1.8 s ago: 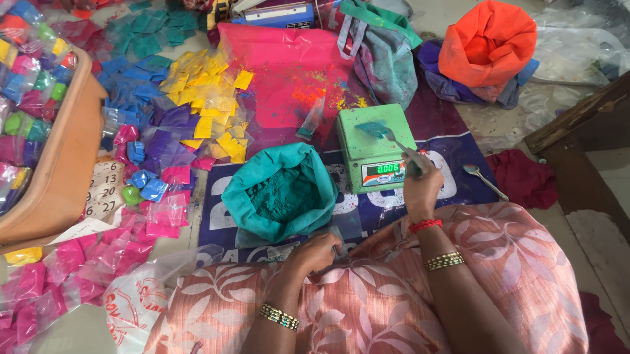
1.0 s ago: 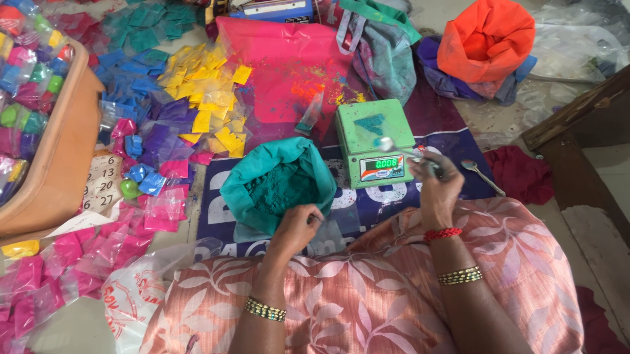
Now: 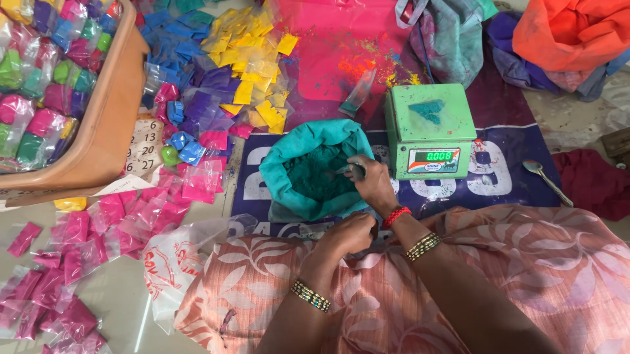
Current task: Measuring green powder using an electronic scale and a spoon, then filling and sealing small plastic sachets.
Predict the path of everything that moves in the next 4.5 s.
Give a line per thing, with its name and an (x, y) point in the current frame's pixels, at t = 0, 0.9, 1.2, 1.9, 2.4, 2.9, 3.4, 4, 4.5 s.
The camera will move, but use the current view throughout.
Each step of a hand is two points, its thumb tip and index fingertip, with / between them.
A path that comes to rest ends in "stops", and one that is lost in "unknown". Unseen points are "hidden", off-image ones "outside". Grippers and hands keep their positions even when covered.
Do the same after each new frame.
metal spoon: (348, 171) (469, 152) (477, 148) (461, 126) (477, 142) (357, 166) (338, 171) (340, 171) (355, 162)
small clear plastic sachet: hidden hidden hidden hidden (367, 225) (296, 177) (285, 170) (285, 173) (301, 170)
left hand: (367, 233)/(368, 230) (358, 231)/(366, 232) (356, 230)/(364, 231) (358, 230)/(364, 231) (358, 224)/(362, 224) (287, 164)/(288, 160) (278, 160)/(274, 157) (281, 167)/(278, 161) (299, 169)/(297, 164)
right hand: (353, 167)/(348, 159) (490, 161)/(489, 158) (490, 155)/(489, 151) (470, 136)/(466, 128) (492, 154)/(492, 150) (372, 167)/(367, 159) (349, 167)/(343, 163) (355, 169)/(349, 166) (382, 159)/(376, 157)

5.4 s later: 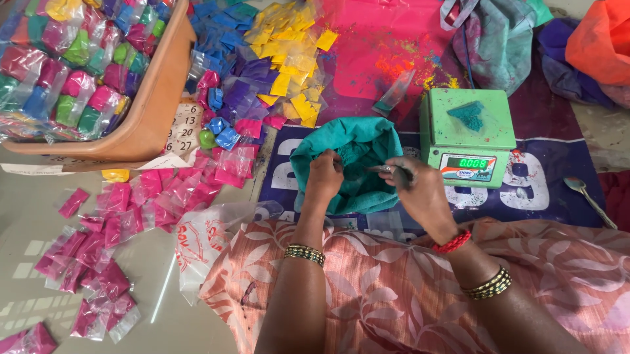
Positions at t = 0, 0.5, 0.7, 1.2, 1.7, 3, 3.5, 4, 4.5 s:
metal spoon: (379, 169) (408, 156) (396, 179) (374, 174) stops
small clear plastic sachet: (470, 116) (470, 116) (470, 116) (470, 116) (410, 83) (341, 56) stops
small clear plastic sachet: (342, 168) (341, 168) (343, 171) (345, 173) (344, 176) (416, 141) (453, 106) stops
left hand: (337, 164)/(338, 159) (334, 159)/(336, 155) (332, 160)/(335, 156) (333, 164)/(338, 159) (335, 166)/(338, 161) (343, 159)/(340, 155) (345, 161)/(340, 161) (350, 167)/(345, 164) (353, 180)/(348, 177)
right hand: (394, 171)/(388, 164) (418, 170)/(415, 159) (408, 181)/(408, 173) (480, 134)/(480, 101) (426, 73)/(420, 69) (433, 143)/(431, 135) (460, 149)/(464, 143) (371, 226)/(376, 194) (372, 213)/(371, 199)

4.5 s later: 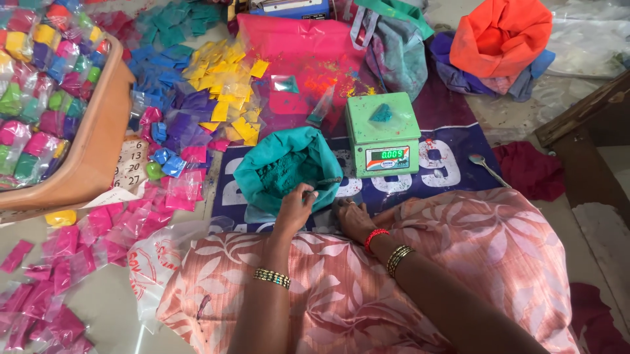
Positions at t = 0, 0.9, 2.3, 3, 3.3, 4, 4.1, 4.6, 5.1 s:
small clear plastic sachet: hidden (365, 197) (345, 196) (350, 202) (352, 198) (361, 196) (357, 201) (352, 210) (358, 201)
left hand: (317, 193)/(312, 191) (339, 211)/(334, 209) (341, 195)/(339, 200) (347, 200)/(347, 202) (348, 200)/(342, 204) (356, 198)/(341, 185) (356, 196)/(345, 184) (342, 205)/(346, 193) (350, 201)/(354, 192)
right hand: (341, 221)/(338, 209) (365, 187)/(365, 182) (363, 198)/(363, 189) (356, 202)/(358, 198) (362, 197)/(364, 192) (362, 197)/(373, 188) (361, 197)/(368, 191) (363, 210)/(353, 201) (360, 201)/(354, 190)

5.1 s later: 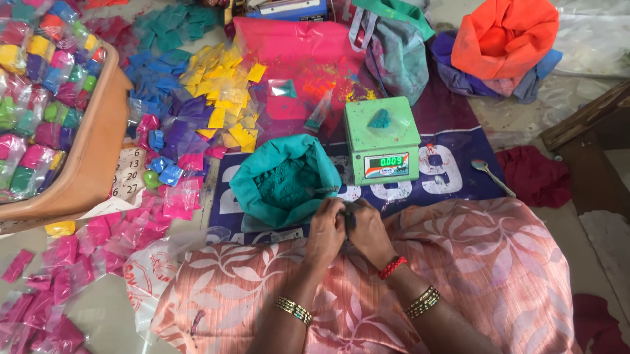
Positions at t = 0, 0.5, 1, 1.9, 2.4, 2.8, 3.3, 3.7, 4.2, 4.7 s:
small clear plastic sachet: (381, 121) (381, 121) (379, 118) (314, 75) stops
small clear plastic sachet: (346, 215) (332, 204) (345, 202) (340, 196) (348, 202) (367, 201) (359, 210) (355, 204) (354, 210) (351, 206)
left hand: (338, 215)/(342, 205) (332, 209)/(337, 199) (338, 209)/(342, 201) (329, 204)/(332, 190) (338, 209)/(344, 191) (359, 220)/(359, 193) (370, 234)/(352, 185) (361, 221)/(347, 188) (355, 221)/(347, 191) (347, 213)/(341, 190)
right hand: (348, 215)/(342, 203) (391, 161)/(388, 158) (393, 115)/(405, 103) (307, 101)/(300, 99) (357, 209)/(352, 202) (371, 201)/(368, 197) (374, 212)/(356, 212) (370, 210)/(356, 203) (356, 226)/(357, 220) (353, 223)/(346, 209)

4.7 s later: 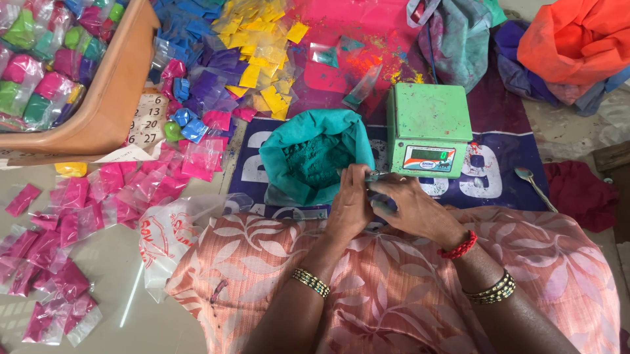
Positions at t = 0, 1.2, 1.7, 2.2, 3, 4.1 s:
small clear plastic sachet: (376, 189) (376, 195) (375, 189) (370, 185) (364, 174) (370, 181)
left hand: (369, 196)/(368, 171) (376, 205)/(370, 176) (380, 201)/(370, 174) (374, 193)/(360, 168) (370, 188)/(357, 155) (364, 191)/(360, 159)
right hand: (377, 206)/(372, 191) (389, 219)/(371, 202) (395, 207)/(371, 202) (380, 209)/(361, 184) (370, 187)/(363, 160) (372, 202)/(372, 196)

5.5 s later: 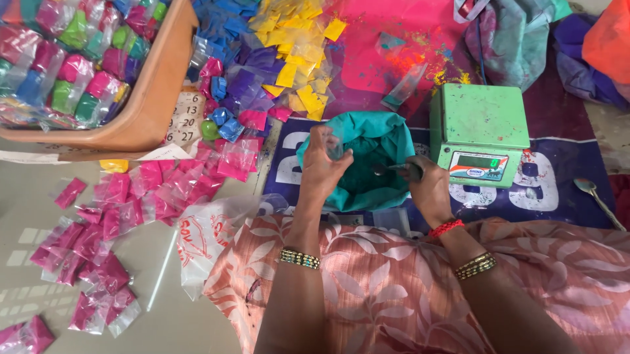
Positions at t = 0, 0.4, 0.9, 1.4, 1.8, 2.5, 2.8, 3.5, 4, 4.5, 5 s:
metal spoon: (396, 168) (386, 177) (399, 153) (399, 158) (404, 154) (398, 148) (386, 148) (395, 178) (390, 177) (385, 176) (385, 176)
small clear plastic sachet: (334, 144) (336, 145) (342, 152) (339, 153) (343, 155) (352, 158) (357, 156) (357, 164) (380, 177) (466, 105) (468, 112)
left hand: (352, 152)/(329, 131) (354, 154)/(332, 131) (351, 165)/(334, 140) (349, 166)/(332, 142) (351, 170)/(334, 141) (358, 173)/(342, 142) (362, 173)/(348, 141) (372, 174)/(357, 145) (383, 190)/(376, 155) (377, 183)/(370, 160) (380, 185)/(375, 168)
right hand: (408, 168)/(403, 162) (393, 170)/(388, 169) (423, 152)/(419, 149) (424, 155)/(419, 154) (429, 150)/(426, 149) (425, 142)/(418, 141) (401, 152)/(394, 144) (410, 167)/(407, 157) (382, 178)/(387, 174) (473, 112)/(475, 109) (381, 223)/(394, 201)

